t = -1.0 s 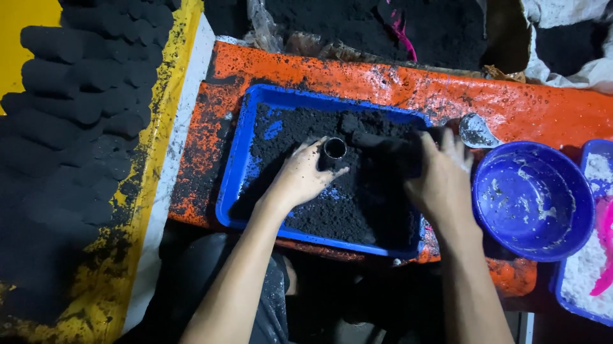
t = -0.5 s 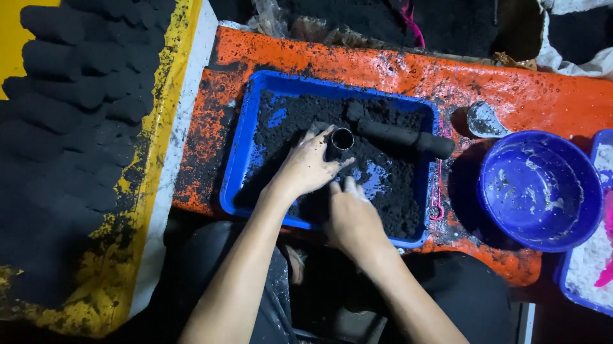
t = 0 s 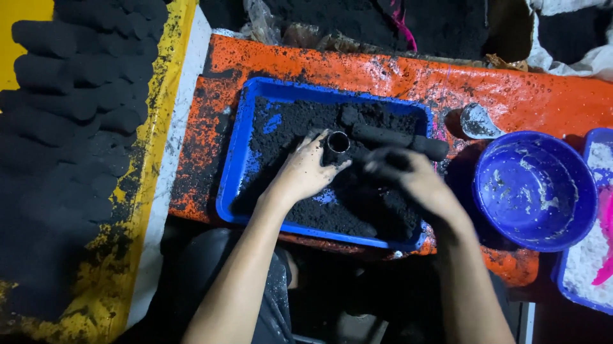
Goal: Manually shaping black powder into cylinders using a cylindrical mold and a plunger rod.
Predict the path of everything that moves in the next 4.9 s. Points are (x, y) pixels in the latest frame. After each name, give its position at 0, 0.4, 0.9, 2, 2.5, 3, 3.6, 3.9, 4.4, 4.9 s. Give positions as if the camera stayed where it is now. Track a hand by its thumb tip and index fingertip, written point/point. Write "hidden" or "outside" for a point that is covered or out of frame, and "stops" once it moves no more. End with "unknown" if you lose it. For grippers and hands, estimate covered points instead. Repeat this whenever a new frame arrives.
black plunger rod: (399, 140) (396, 141) (393, 142) (332, 133) (326, 131) (326, 124) (326, 135) (333, 119) (314, 133) (322, 152)
cylindrical metal mold: (337, 147) (335, 150) (336, 151) (321, 159) (326, 157) (324, 157) (319, 161) stops
left hand: (345, 163)/(331, 132) (328, 170)/(328, 132) (349, 163)/(338, 136) (323, 168)/(325, 163) (326, 170)/(328, 153) (327, 172)/(319, 153) (320, 177)/(314, 166) (324, 174)/(314, 169) (327, 169)/(315, 159) (322, 175)/(319, 158)
right hand: (366, 166)/(362, 154) (370, 134)/(354, 114) (431, 166)/(422, 126) (357, 135)/(377, 136) (355, 130)/(362, 141) (363, 107)/(403, 133) (344, 134)/(355, 128) (360, 94)/(367, 97) (326, 131)/(360, 129) (333, 144)/(351, 139)

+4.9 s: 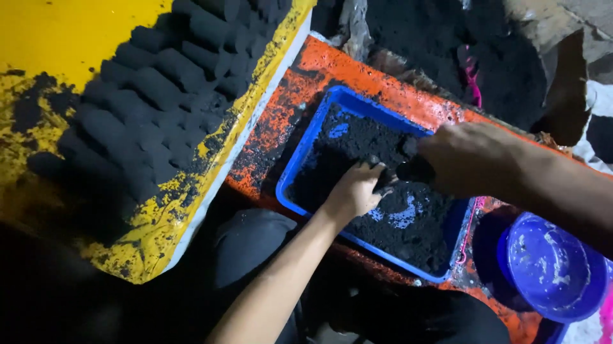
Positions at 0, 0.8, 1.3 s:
right hand: (422, 166)/(440, 166) (438, 176)/(449, 177) (424, 176)/(427, 171)

